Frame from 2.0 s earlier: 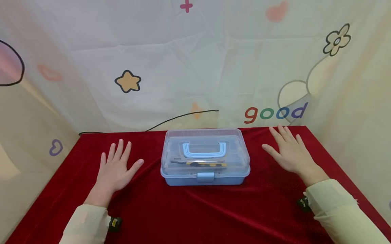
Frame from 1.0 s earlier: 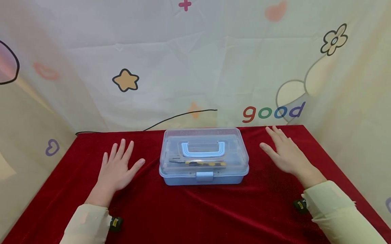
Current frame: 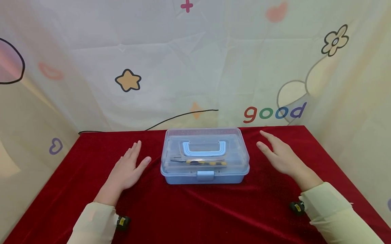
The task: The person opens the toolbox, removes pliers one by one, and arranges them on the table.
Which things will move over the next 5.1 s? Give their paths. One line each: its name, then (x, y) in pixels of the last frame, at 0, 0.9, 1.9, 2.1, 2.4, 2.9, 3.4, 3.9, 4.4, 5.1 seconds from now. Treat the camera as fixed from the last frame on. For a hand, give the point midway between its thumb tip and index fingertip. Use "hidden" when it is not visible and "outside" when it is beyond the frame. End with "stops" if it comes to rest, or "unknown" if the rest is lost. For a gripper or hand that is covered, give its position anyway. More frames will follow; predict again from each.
left hand: (151, 148) (159, 148) (167, 144) (169, 145) stops
right hand: (257, 136) (250, 138) (247, 141) (247, 142) (244, 145) (236, 155) (227, 167) (220, 174) (215, 174) (212, 173)

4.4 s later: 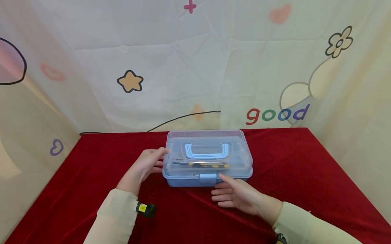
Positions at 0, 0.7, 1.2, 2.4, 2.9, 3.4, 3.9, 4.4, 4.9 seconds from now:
right hand: (218, 176) (214, 175) (214, 176) (216, 176) (214, 181) (216, 185) (219, 182) stops

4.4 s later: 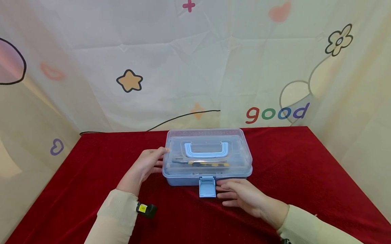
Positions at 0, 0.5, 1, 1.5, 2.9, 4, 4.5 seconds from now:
left hand: (173, 148) (173, 147) (173, 147) (171, 144) (177, 153) (184, 153) (182, 147)
right hand: (220, 179) (220, 179) (224, 173) (232, 159) (241, 149) (237, 151) (238, 144)

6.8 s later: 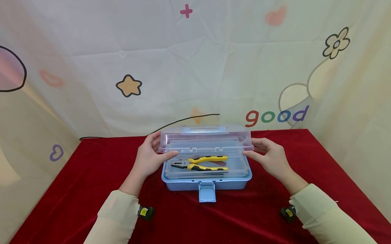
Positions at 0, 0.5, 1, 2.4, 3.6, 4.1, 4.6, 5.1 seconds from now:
left hand: (174, 139) (174, 137) (174, 131) (168, 129) unknown
right hand: (244, 144) (245, 141) (244, 133) (244, 119) (244, 116) (244, 119) (242, 120) (242, 124)

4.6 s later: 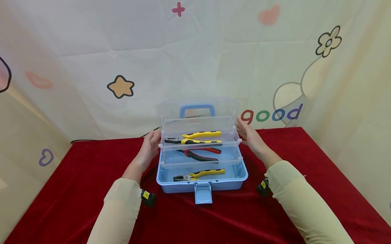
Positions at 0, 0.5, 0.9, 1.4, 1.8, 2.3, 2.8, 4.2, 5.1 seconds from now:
right hand: (237, 120) (237, 123) (233, 125) (234, 125) (234, 127) (233, 129) (233, 131) (236, 133) (232, 128)

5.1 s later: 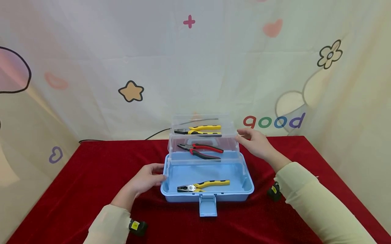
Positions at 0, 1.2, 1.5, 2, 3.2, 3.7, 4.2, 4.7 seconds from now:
right hand: (236, 133) (224, 128) (221, 125) (218, 126) (215, 123) (213, 124) (212, 130) (209, 135)

